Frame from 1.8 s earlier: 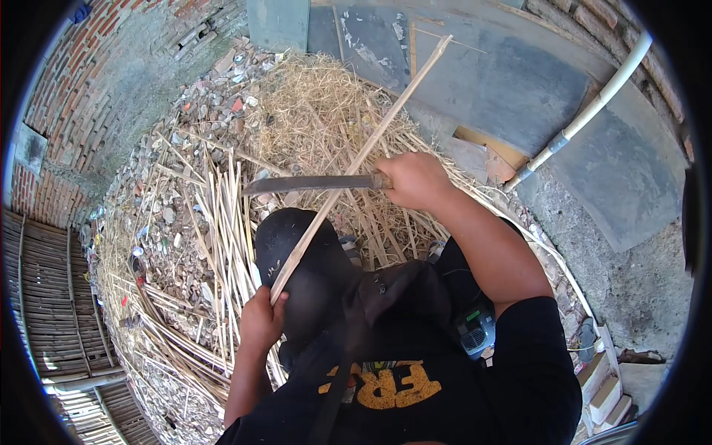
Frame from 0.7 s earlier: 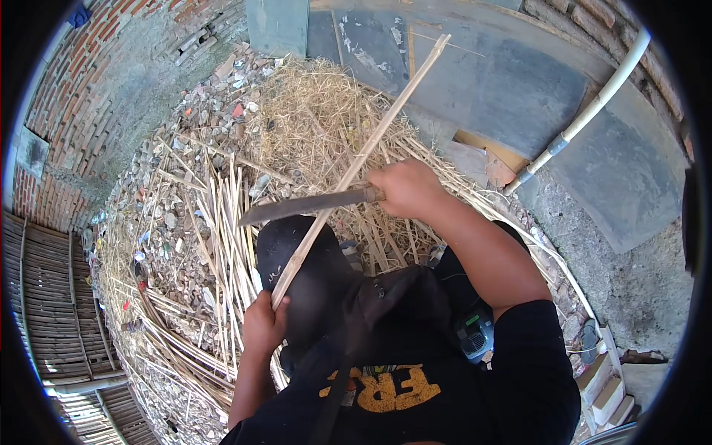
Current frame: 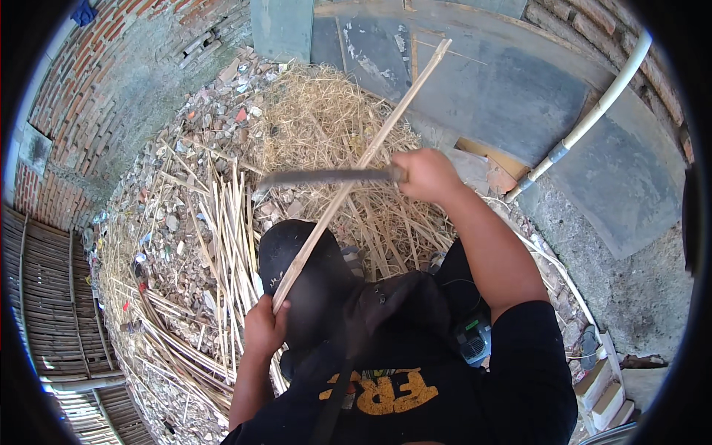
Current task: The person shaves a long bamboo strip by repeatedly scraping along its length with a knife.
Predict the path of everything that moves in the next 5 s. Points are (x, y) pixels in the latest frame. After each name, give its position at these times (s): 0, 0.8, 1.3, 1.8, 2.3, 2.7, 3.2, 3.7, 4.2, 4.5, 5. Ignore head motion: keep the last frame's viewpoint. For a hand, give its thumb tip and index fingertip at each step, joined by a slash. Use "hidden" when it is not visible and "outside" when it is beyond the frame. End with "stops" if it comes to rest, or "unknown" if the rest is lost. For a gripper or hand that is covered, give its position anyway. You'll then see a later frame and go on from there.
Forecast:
long pale bamboo strip: (352, 179) (361, 179) (362, 174) (361, 181) (364, 168) (348, 166) (331, 183) (336, 181) stops
long knife with wooden handle: (342, 176) (409, 100) (407, 100) (348, 178) (430, 86) (402, 95) (393, 101) (340, 176) (332, 176) (352, 145) (342, 168)
left hand: (287, 303)/(273, 312) (285, 301)/(271, 309) (285, 299)/(270, 309) (285, 300)/(270, 310) (285, 298)/(271, 310) (271, 308)/(255, 311) (276, 315)/(266, 318) (282, 311)/(272, 323) (277, 307)/(270, 315) (275, 303)/(267, 315) (277, 304)/(272, 318)
right hand: (401, 181)/(397, 172) (432, 149)/(432, 140) (423, 156)/(422, 146) (413, 179)/(408, 169) (441, 137)/(446, 130) (429, 138)/(436, 127) (423, 144)/(430, 131) (396, 187)/(398, 176) (394, 190)/(394, 178) (398, 178)/(397, 169) (395, 188)/(394, 182)

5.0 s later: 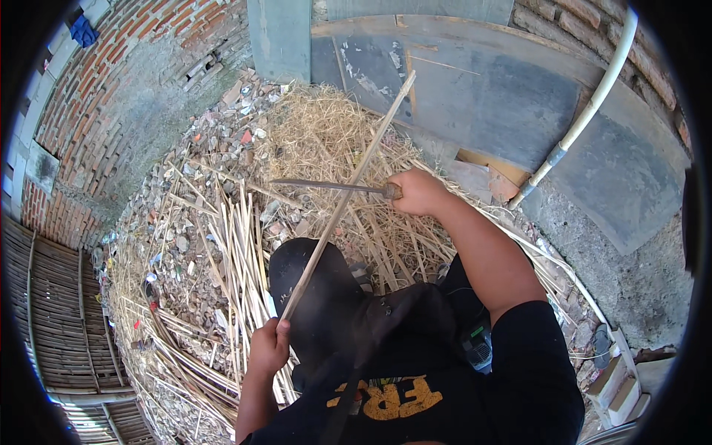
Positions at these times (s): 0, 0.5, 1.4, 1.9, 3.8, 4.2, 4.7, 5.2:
long knife with wooden handle: (344, 187) (343, 185) (361, 156) (358, 151) (338, 198) (342, 180) (349, 167) (346, 173)
right hand: (396, 203)/(395, 198) (398, 200)/(394, 192) (403, 188)/(401, 179) (405, 192)/(400, 184) (395, 206)/(388, 199) (396, 199)/(391, 188) (398, 192)/(396, 182) (393, 198)/(391, 193)

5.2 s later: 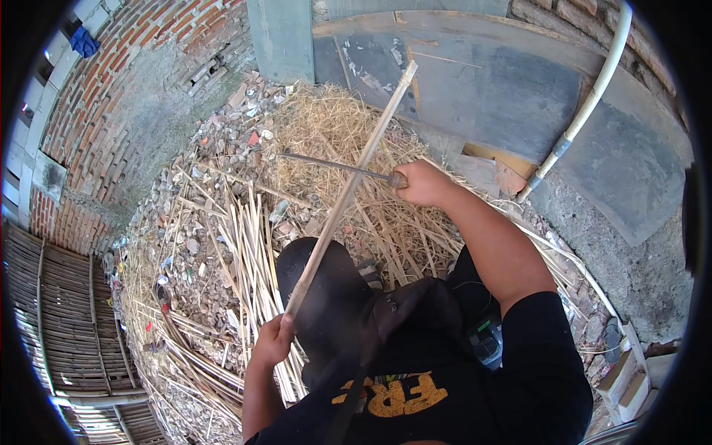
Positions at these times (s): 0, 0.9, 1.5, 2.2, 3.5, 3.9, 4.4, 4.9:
long pale bamboo strip: (348, 192) (354, 193) (349, 190) (355, 195) (362, 197) (366, 203) (359, 191) (360, 187)
long knife with wooden handle: (350, 169) (341, 203) (360, 159) (371, 152) (359, 166) (410, 112) (372, 151) (384, 127)
right hand: (399, 192)/(396, 187) (395, 207)/(394, 200) (404, 193)/(401, 186) (418, 180)/(414, 172) (415, 183)/(411, 175) (430, 160)/(435, 152) (416, 180)/(412, 168) (422, 166)/(424, 151)

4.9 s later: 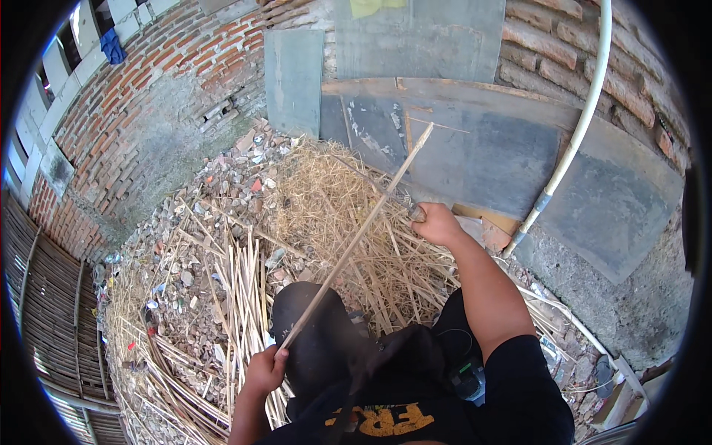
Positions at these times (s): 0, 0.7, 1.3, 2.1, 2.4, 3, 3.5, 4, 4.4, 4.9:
long pale bamboo strip: (356, 241) (344, 262) (358, 255) (349, 255) (348, 254) (345, 251) (351, 250) (348, 248) stops
long knife with wooden handle: (380, 188) (357, 219) (353, 239) (349, 246) (339, 263) (334, 270) (334, 275) (328, 279) (341, 235) (349, 229)
left hand: (286, 349)/(278, 362) (284, 357)/(263, 359) (298, 357)/(284, 359) (305, 359)/(287, 364) (302, 357)/(285, 364) (300, 353)/(283, 362) stops
right hand: (413, 224)/(416, 210) (405, 240)/(405, 228) (407, 254)/(401, 244) (396, 257)/(395, 249) (393, 261)/(391, 252) (385, 261)/(383, 252) (389, 260)/(387, 251) (383, 264)/(380, 257) (391, 250)/(389, 243) (396, 249)/(394, 241)

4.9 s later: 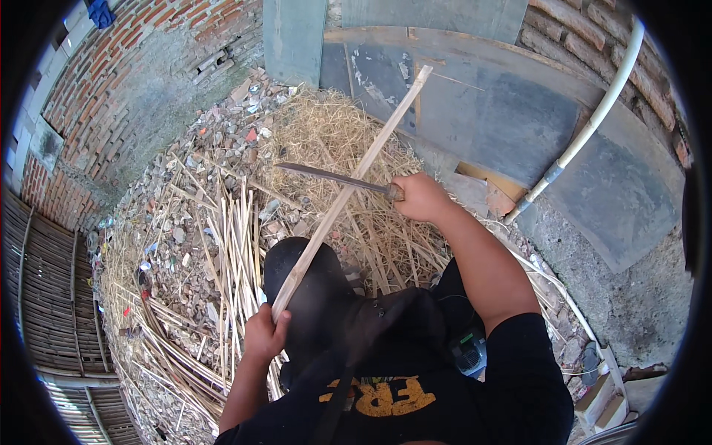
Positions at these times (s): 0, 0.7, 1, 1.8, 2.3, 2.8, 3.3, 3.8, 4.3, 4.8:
long knife with wooden handle: (348, 180) (332, 206) (355, 168) (348, 176) (358, 167) (361, 153) (337, 207) (350, 175) (371, 158) (365, 160)
left hand: (290, 312)/(272, 320) (291, 310)/(272, 319) (290, 309)/(272, 318) (288, 307)/(271, 317) (288, 306)/(271, 316) (288, 307)/(270, 316) (289, 306)/(270, 316) (276, 305)/(268, 319) stops
right hand: (399, 205)/(396, 196) (389, 214)/(386, 205) (401, 199)/(397, 190) (400, 197)/(397, 188) (404, 193)/(399, 178) (400, 191)/(401, 181) (393, 206)/(391, 196) (402, 197)/(397, 184) (410, 190)/(408, 178) (402, 193)/(402, 186)

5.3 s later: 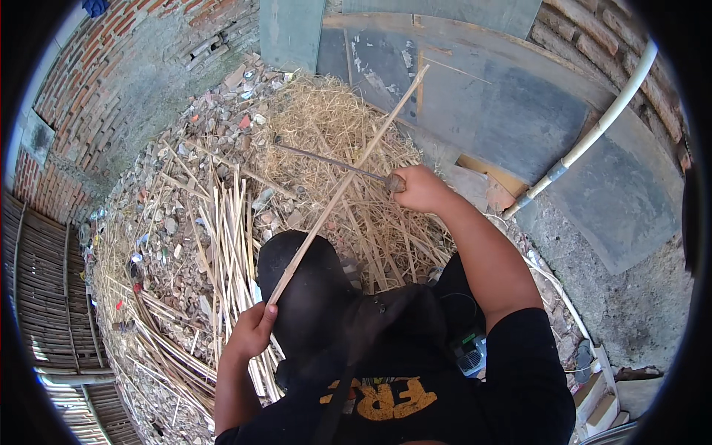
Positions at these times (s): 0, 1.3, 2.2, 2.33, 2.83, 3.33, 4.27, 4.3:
long knife with wooden handle: (348, 167) (320, 225) (346, 165) (326, 209) (330, 191) (338, 166) (339, 194) (339, 194)
right hand: (397, 194)/(394, 191) (386, 214)/(379, 206) (397, 194)/(393, 185) (388, 210)/(384, 201) (389, 205)/(385, 194) (394, 194)/(390, 182) (401, 204)/(394, 190) (401, 204)/(394, 190)

